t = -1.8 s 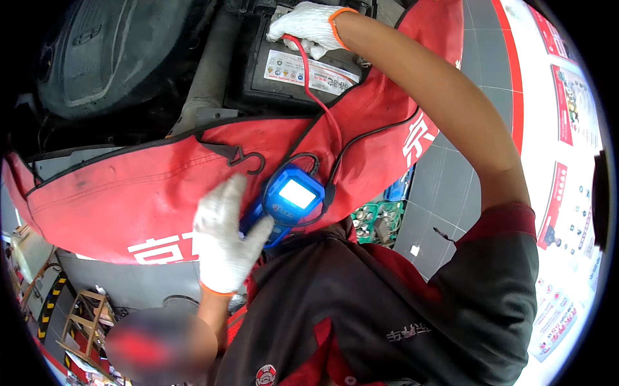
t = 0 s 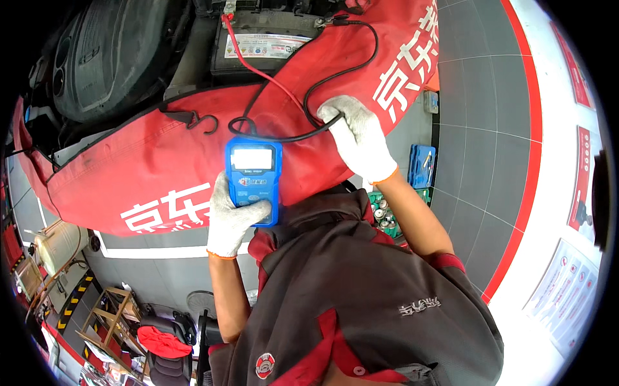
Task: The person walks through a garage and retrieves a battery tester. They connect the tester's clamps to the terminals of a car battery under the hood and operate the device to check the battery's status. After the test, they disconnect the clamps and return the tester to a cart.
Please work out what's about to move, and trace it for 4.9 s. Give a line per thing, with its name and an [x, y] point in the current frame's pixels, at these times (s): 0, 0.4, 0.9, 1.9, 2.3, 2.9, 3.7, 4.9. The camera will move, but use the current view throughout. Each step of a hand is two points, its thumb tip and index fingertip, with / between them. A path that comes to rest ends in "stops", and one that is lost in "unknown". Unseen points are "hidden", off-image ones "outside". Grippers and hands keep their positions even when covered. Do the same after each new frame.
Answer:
blue battery tester: [253, 181] [252, 177] [249, 198] [251, 206] [250, 204] [250, 197] [250, 202] [251, 195]
left hand: [264, 205]/[249, 176] [260, 208]/[227, 183] [262, 227]/[210, 238] [258, 221]/[223, 246] [258, 221]/[222, 243] [259, 216]/[224, 234] [248, 221]/[221, 236] [262, 212]/[221, 230]
right hand: [327, 117]/[325, 114] [323, 127]/[321, 121] [335, 143]/[333, 130] [348, 146]/[340, 136] [348, 146]/[341, 136] [338, 128]/[316, 102] [333, 122]/[314, 100] [333, 121]/[313, 98]

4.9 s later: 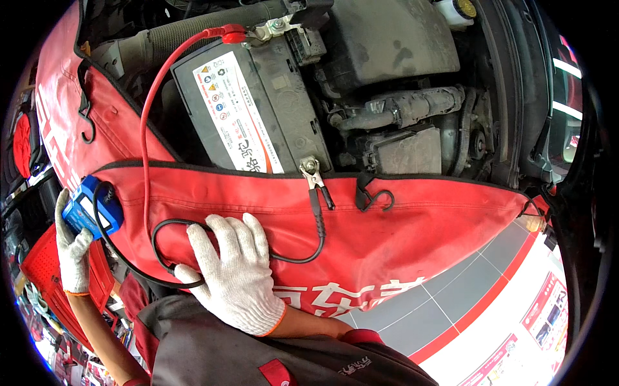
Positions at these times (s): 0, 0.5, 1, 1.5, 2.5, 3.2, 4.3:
blue battery tester: [92, 209] [93, 211] [96, 211] [97, 209] [100, 203] [96, 208] [105, 202]
red fender cover: [276, 229] [276, 229] [276, 229] [271, 228] [270, 253] [277, 249] [156, 235]
left hand: [84, 234]/[67, 191] [83, 235]/[68, 191] [85, 237]/[71, 190] [86, 234]/[72, 188] [88, 229]/[74, 186] [87, 232]/[75, 186] [90, 212]/[92, 185]
right hand: [181, 266]/[197, 226] [181, 263]/[196, 225] [184, 255]/[195, 221] [184, 254]/[195, 218] [180, 240]/[201, 182] [182, 252]/[198, 197] [176, 240]/[208, 204]

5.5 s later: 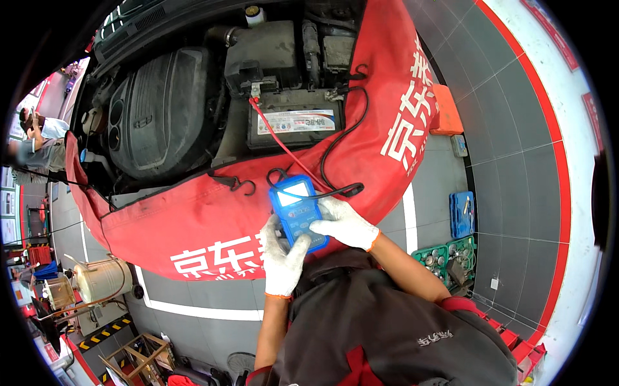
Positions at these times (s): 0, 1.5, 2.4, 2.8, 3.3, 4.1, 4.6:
right hand: [314, 227]/[302, 203] [311, 228]/[297, 201] [309, 212]/[301, 201] [332, 180]/[305, 196] [313, 202]/[303, 197] [321, 180]/[302, 194] [310, 200]/[299, 202]

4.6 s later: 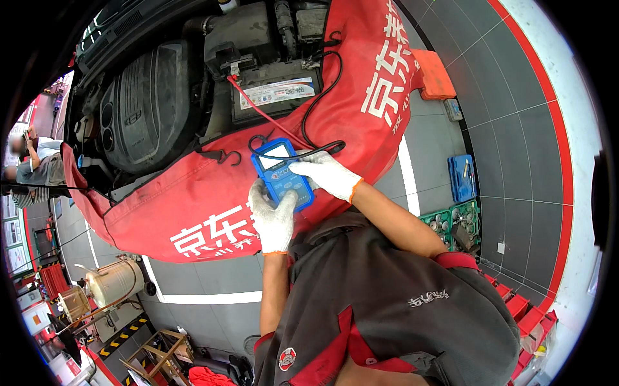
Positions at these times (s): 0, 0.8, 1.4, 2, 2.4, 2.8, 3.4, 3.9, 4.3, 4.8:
left hand: [291, 193]/[264, 179] [291, 194]/[264, 180] [292, 194]/[265, 180] [291, 194]/[266, 180] [292, 193]/[267, 179] [292, 194]/[266, 180] [285, 189]/[262, 181] [278, 190]/[263, 182] stops
right hand: [293, 164]/[283, 168] [293, 166]/[283, 166] [293, 167]/[283, 166] [294, 170]/[283, 166] [297, 183]/[284, 168] stops

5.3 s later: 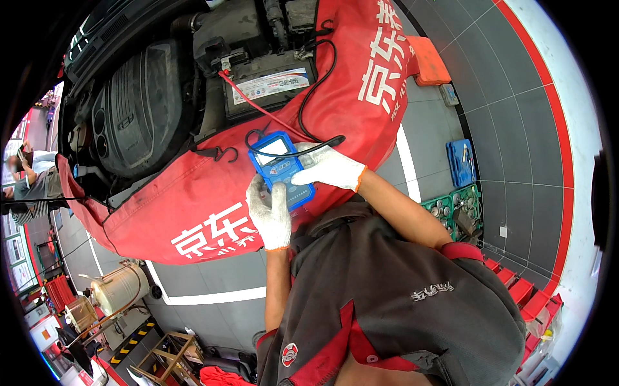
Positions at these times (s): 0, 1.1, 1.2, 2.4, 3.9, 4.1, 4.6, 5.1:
blue battery tester: [281, 171] [283, 172] [283, 172] [283, 172] [285, 172] [290, 170] [289, 164] [293, 161]
left hand: [278, 185]/[261, 177] [278, 186]/[260, 177] [277, 186]/[260, 177] [276, 185]/[262, 176] [280, 183]/[258, 176] [292, 184]/[261, 175] [279, 178]/[258, 180] [271, 186]/[256, 192]
right hand: [295, 180]/[281, 159] [299, 130]/[287, 156] [299, 130]/[287, 156] [289, 151]/[282, 158] [295, 149]/[285, 155] [303, 163]/[290, 158] [350, 76]/[347, 67] [306, 61]/[312, 51]

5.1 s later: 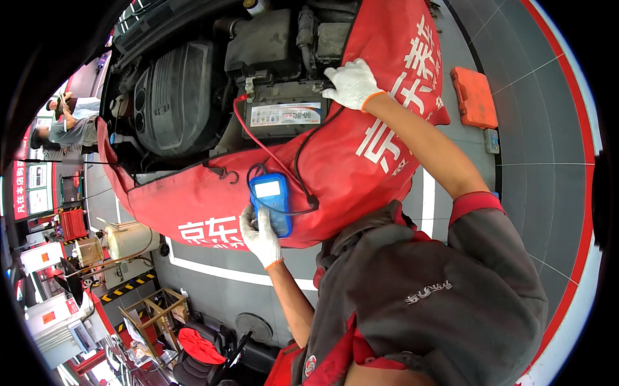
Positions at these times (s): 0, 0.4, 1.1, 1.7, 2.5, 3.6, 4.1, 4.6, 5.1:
red tester clamp: [242, 97] [242, 97] [234, 95] [223, 92] [241, 241] [238, 240] [239, 243] [248, 224] [249, 214]
black tester clamp: [326, 86] [312, 67] [298, 72] [302, 73] [247, 236] [237, 250] [239, 253] [252, 230] [255, 220]
black battery terminal cover: [244, 72] [244, 72] [244, 72] [244, 72] [244, 72] [244, 72] [243, 95] [245, 83] [245, 83]
left hand: [263, 208]/[252, 208] [252, 212]/[246, 210] [242, 96]/[224, 103] [238, 90]/[218, 104] [229, 243]/[234, 235] [238, 228]/[239, 232] [239, 231]/[244, 233] [256, 212]/[244, 218] [268, 209]/[247, 204]
right hand: [326, 92]/[337, 80] [317, 76]/[326, 81] [306, 78]/[318, 84] [308, 79]/[320, 86] [270, 236]/[275, 228] [181, 32]/[189, 53] [218, 90]/[227, 104] [247, 171]/[251, 166] [272, 182]/[267, 170]

